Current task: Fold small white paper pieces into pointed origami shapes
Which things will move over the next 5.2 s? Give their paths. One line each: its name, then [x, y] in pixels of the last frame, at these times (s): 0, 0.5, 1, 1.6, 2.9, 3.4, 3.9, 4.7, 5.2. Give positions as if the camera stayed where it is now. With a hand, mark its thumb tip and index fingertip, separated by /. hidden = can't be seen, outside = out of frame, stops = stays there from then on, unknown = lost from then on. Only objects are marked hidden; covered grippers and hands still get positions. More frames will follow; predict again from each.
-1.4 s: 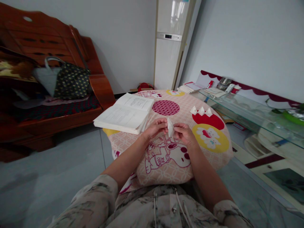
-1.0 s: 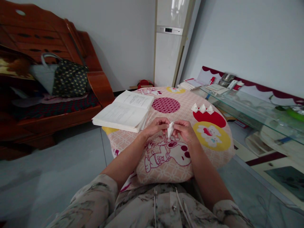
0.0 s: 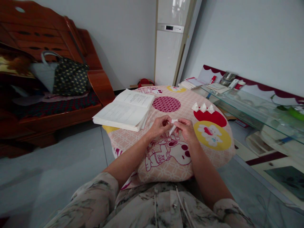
folded white paper piece: [173, 126] [172, 127] [172, 127] [172, 126] [172, 127] [170, 122] [169, 131] [175, 129] [175, 128]
left hand: [174, 125]/[171, 125] [172, 124]/[170, 125] [172, 125]/[171, 126] [173, 121]/[171, 122] [173, 122]/[168, 127] [168, 119]/[165, 122] [170, 124]/[167, 126] [175, 124]/[173, 124] [176, 127]/[172, 123]

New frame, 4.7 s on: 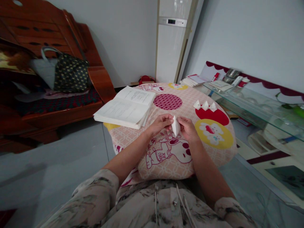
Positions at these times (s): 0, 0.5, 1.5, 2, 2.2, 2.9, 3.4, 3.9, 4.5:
left hand: [176, 122]/[174, 122] [177, 125]/[173, 120] [175, 122]/[173, 120] [173, 123]/[171, 123] [172, 123]/[171, 123] [172, 117]/[173, 117] [176, 119]/[172, 124] [176, 120]/[172, 124] [172, 114]/[168, 121]

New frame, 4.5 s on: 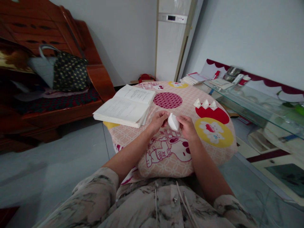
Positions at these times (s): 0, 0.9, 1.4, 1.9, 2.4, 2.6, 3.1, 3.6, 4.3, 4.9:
folded white paper piece: [173, 122] [177, 114] [176, 115] [173, 117] [173, 119] [173, 121] [176, 123] [178, 124] [178, 122] [176, 123]
left hand: [172, 113]/[168, 120] [174, 117]/[171, 121] [172, 115]/[172, 118] [171, 113]/[171, 117] [173, 116]/[170, 121] [175, 118]/[172, 123] [177, 123]/[174, 124] [176, 125]/[171, 124] [175, 123]/[170, 120] [176, 118]/[172, 121]
right hand: [176, 117]/[178, 122] [180, 115]/[177, 113] [177, 118]/[175, 118] [176, 118]/[174, 121] [177, 117]/[176, 112] [175, 118]/[175, 117] [179, 119]/[178, 121] [182, 120]/[181, 121] [182, 118]/[181, 118] [178, 119]/[177, 120]

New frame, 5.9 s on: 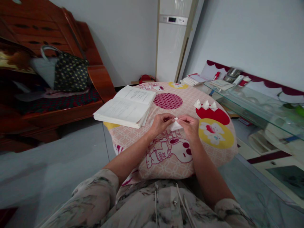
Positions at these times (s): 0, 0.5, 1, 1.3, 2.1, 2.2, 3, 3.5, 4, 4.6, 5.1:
left hand: [176, 120]/[175, 120] [174, 119]/[171, 121] [172, 117]/[168, 119] [170, 115]/[166, 118] [174, 119]/[173, 120] [177, 123]/[173, 123] [179, 122]/[174, 126] [181, 126]/[175, 129] [178, 125]/[175, 130] [180, 128]/[176, 129] [180, 123]/[177, 129]
right hand: [177, 120]/[178, 122] [178, 118]/[178, 120] [174, 121]/[175, 123] [176, 120]/[177, 124] [181, 119]/[181, 120] [181, 119]/[181, 120] [180, 117]/[180, 119] [182, 117]/[182, 119] [183, 117]/[183, 119] [180, 118]/[180, 122] [184, 117]/[183, 120]

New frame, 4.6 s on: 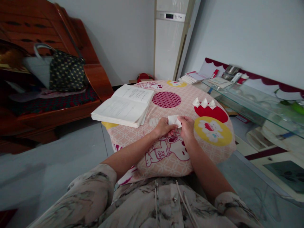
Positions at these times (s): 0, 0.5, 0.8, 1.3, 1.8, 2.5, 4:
folded white paper piece: [175, 121] [178, 121] [176, 121] [172, 129] [169, 122] [169, 121] [167, 119]
left hand: [179, 127]/[175, 128] [178, 122]/[176, 127] [173, 117]/[170, 125] [175, 121]/[169, 124] [170, 115]/[166, 118] [170, 114]/[165, 118] [165, 113]/[161, 117]
right hand: [179, 117]/[179, 120] [183, 116]/[182, 118] [180, 116]/[180, 118] [173, 121]/[174, 123] [172, 122]/[173, 125] [175, 117]/[175, 124] [170, 123]/[173, 127]

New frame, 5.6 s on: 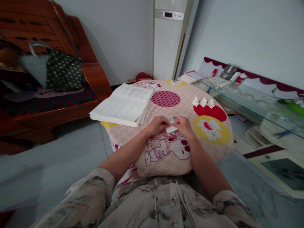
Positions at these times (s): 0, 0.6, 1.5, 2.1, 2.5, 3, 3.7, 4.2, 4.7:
right hand: [173, 125]/[172, 119] [171, 133]/[171, 133] [171, 132]/[171, 133] [171, 131]/[170, 133] [173, 129]/[172, 133] [174, 131]/[173, 135] [175, 128]/[172, 127] stops

